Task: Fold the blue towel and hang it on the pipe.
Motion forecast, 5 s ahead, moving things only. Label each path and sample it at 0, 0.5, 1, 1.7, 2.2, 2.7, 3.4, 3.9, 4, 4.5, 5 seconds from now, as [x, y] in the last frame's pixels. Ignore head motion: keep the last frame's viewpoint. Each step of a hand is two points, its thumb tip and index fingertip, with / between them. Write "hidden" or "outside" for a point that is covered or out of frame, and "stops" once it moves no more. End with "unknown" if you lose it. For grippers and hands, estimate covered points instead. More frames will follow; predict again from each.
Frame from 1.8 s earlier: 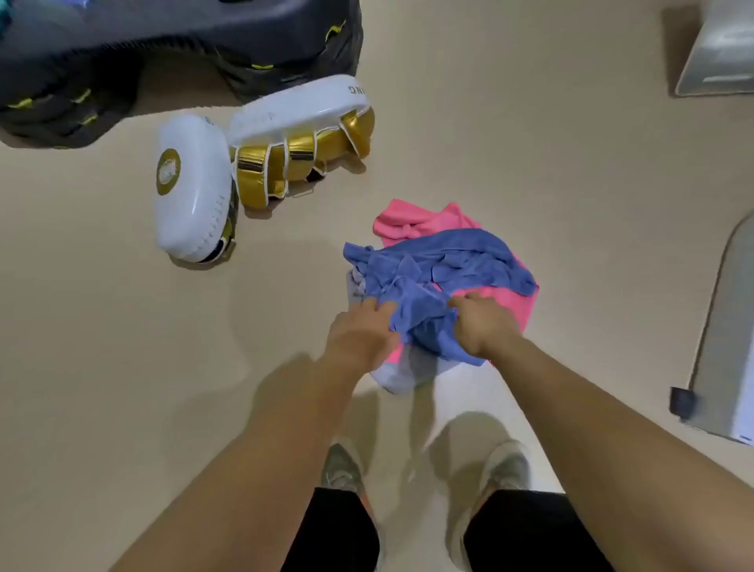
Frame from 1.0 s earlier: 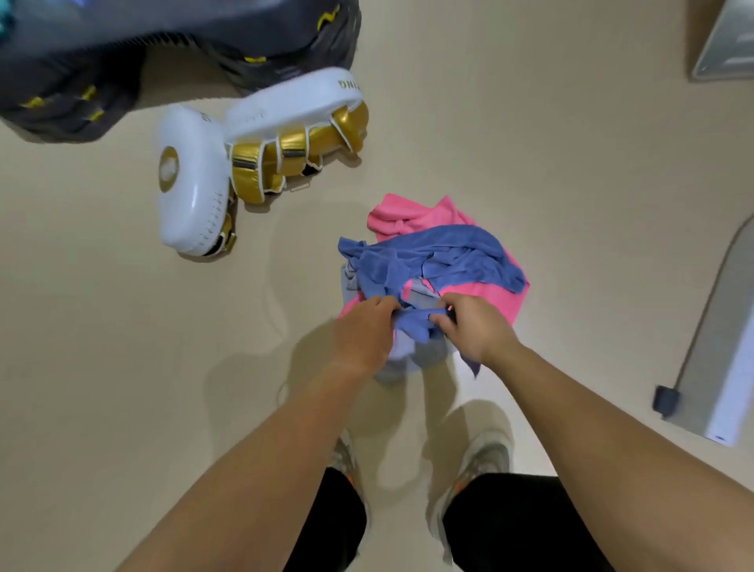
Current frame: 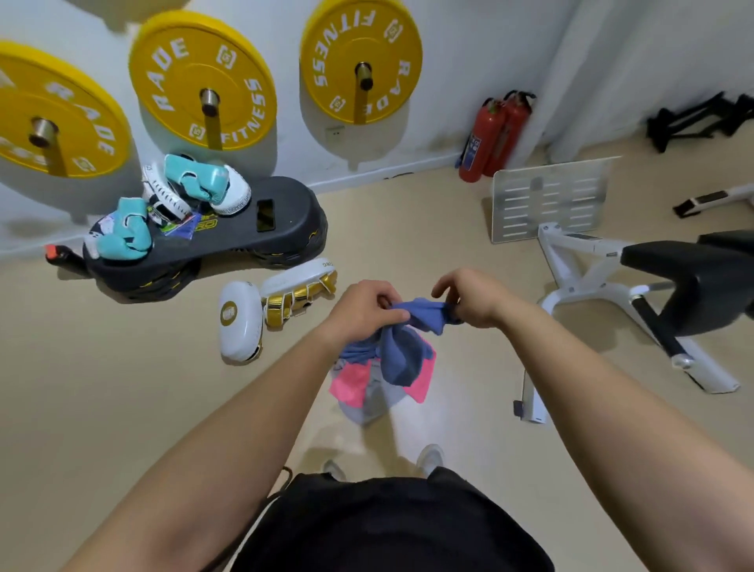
blue towel: [406, 342] [448, 337] [430, 305] [410, 321] [416, 289] [396, 325] [392, 304] [400, 343] [400, 342] [379, 343] [393, 338]
left hand: [405, 317]/[399, 313] [410, 299]/[404, 296] [369, 294]/[372, 299] [374, 286]/[376, 282] [317, 289]/[320, 285] [392, 273]/[387, 270] [339, 256]/[337, 256] [375, 294]/[389, 283] [385, 296]/[390, 286] [376, 299]/[389, 289] [389, 291]/[389, 288]
right hand: [457, 315]/[436, 303] [430, 282]/[428, 289] [495, 255]/[491, 264] [425, 254]/[429, 262] [472, 234]/[475, 244] [416, 274]/[415, 255] [457, 276]/[470, 296] [405, 302]/[394, 291] [405, 302]/[397, 290] [393, 301]/[394, 293] [391, 307]/[396, 292]

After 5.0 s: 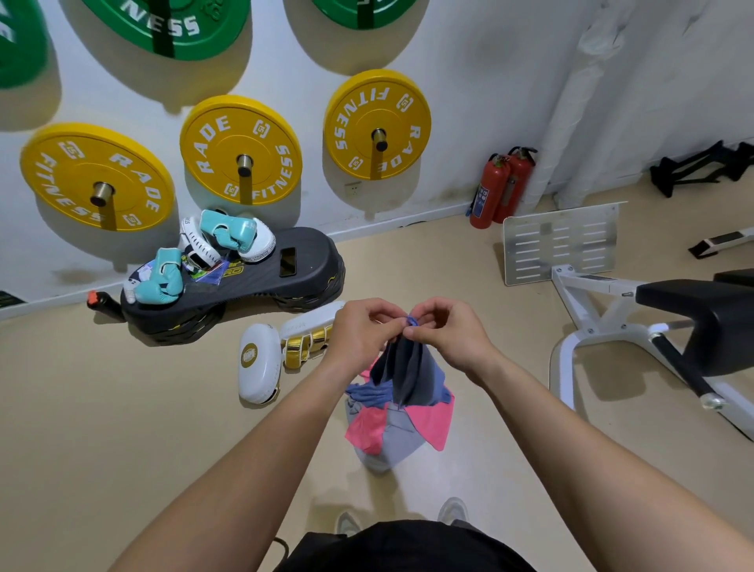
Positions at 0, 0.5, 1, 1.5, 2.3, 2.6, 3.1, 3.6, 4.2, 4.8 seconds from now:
blue towel: [409, 366] [410, 331] [413, 311] [404, 321] [394, 358] [396, 339] [403, 328] [402, 307] [427, 301] [443, 291]
left hand: [404, 322]/[404, 319] [382, 344]/[383, 334] [328, 312]/[334, 306] [324, 266]/[310, 281] [389, 335]/[401, 327] [368, 331]/[359, 278] [396, 296]/[396, 287] [389, 314]/[383, 299] [363, 313]/[356, 321] [368, 296]/[363, 301]
right hand: [406, 336]/[411, 322] [412, 259]/[413, 257] [499, 252]/[498, 252] [497, 260]/[498, 261] [402, 332]/[406, 323] [409, 315]/[402, 312] [445, 315]/[432, 300] [388, 239]/[379, 244] [503, 225]/[509, 235] [536, 248]/[532, 260]

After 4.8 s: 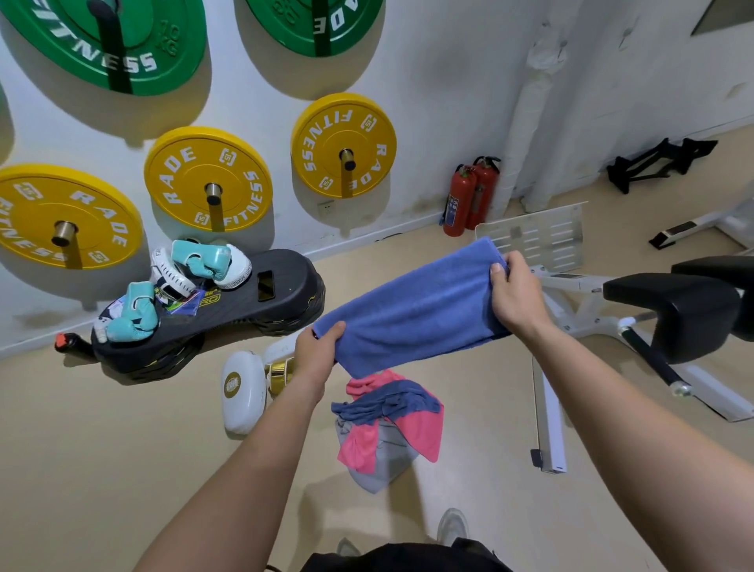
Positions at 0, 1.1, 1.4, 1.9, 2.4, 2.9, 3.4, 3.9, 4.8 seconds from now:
blue towel: [415, 311] [390, 334] [381, 332] [419, 313] [511, 220] [547, 130] [551, 116] [532, 119] [535, 128]
left hand: [342, 322]/[338, 327] [378, 293]/[378, 318] [368, 307]/[367, 309] [395, 244]/[388, 251] [539, 128]/[531, 143] [561, 44]/[560, 55] [559, 37]/[554, 43] [545, 53]/[540, 54] [555, 51]/[546, 63]
right hand: [498, 264]/[495, 276] [386, 333]/[381, 329] [396, 336]/[399, 308] [432, 284]/[438, 280] [578, 136]/[579, 150] [605, 53]/[605, 53] [591, 41]/[592, 44] [571, 50]/[573, 46] [566, 53]/[569, 61]

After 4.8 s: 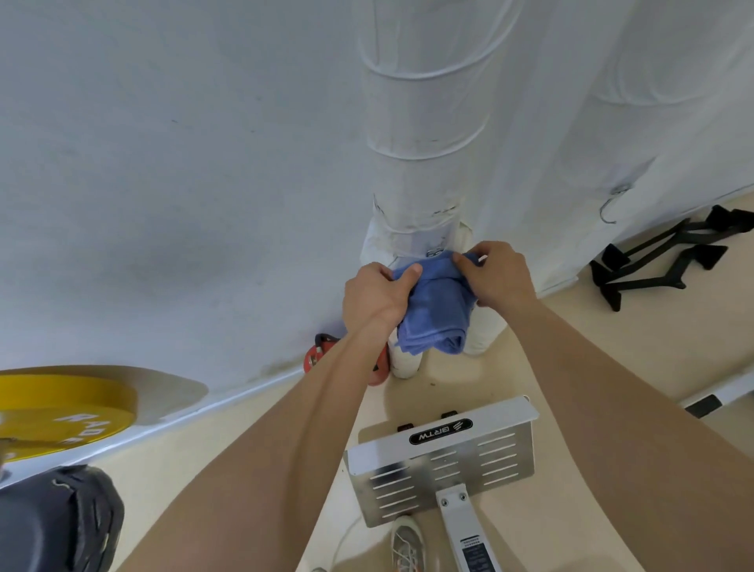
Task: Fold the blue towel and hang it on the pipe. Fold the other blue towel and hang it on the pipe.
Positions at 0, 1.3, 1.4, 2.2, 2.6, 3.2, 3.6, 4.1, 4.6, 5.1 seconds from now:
blue towel: [436, 303] [434, 300] [437, 297] [425, 295] [440, 285] stops
left hand: [415, 263]/[398, 284] [425, 303]/[418, 274] [425, 298]/[421, 272] [376, 321]/[361, 281] [190, 450]/[189, 385] outside outside outside outside outside
right hand: [452, 254]/[463, 268] [453, 300]/[452, 269] [451, 295]/[451, 267] [456, 299]/[453, 264] [288, 429]/[307, 361] outside outside outside outside outside

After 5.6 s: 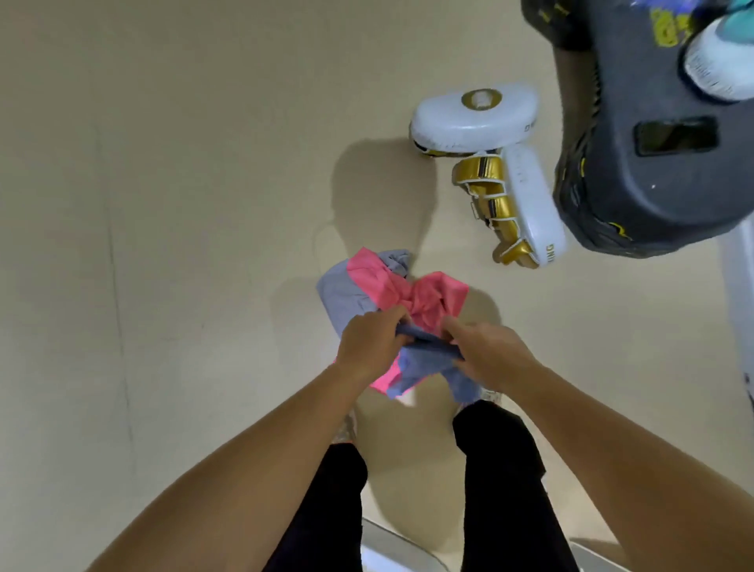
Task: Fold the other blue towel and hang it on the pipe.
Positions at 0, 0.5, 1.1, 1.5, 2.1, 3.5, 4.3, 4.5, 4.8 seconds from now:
blue towel: [429, 360] [599, 453] outside outside hidden outside hidden outside outside
left hand: [406, 334]/[406, 329] outside unknown
right hand: [451, 352]/[447, 338] outside unknown

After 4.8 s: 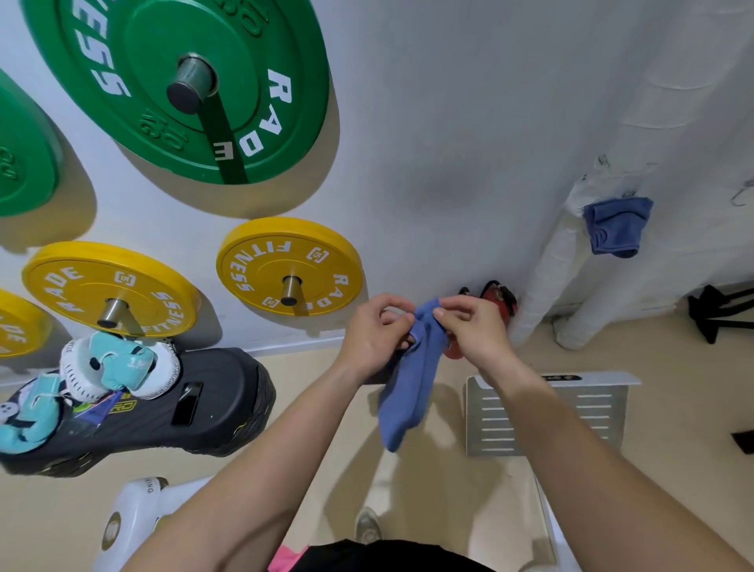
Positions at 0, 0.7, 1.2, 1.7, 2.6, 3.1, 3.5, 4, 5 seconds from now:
blue towel: [411, 372] [404, 380] [399, 378] [438, 328] [418, 337] [403, 371] [400, 368] [406, 366] [409, 327]
left hand: [408, 318]/[410, 312] [405, 326]/[398, 328] [400, 327]/[400, 322] [388, 367]/[384, 367] [332, 279]/[324, 281] [401, 334]/[402, 327] [388, 347]/[402, 331] [380, 348]/[369, 304] [399, 339]/[394, 325]
right hand: [436, 312]/[431, 308] [409, 336]/[404, 327] [413, 303]/[409, 304] [464, 245]/[460, 246] [513, 271]/[509, 277] [408, 334]/[410, 332] [396, 347]/[408, 335] [430, 323]/[425, 319] [409, 269]/[402, 274]

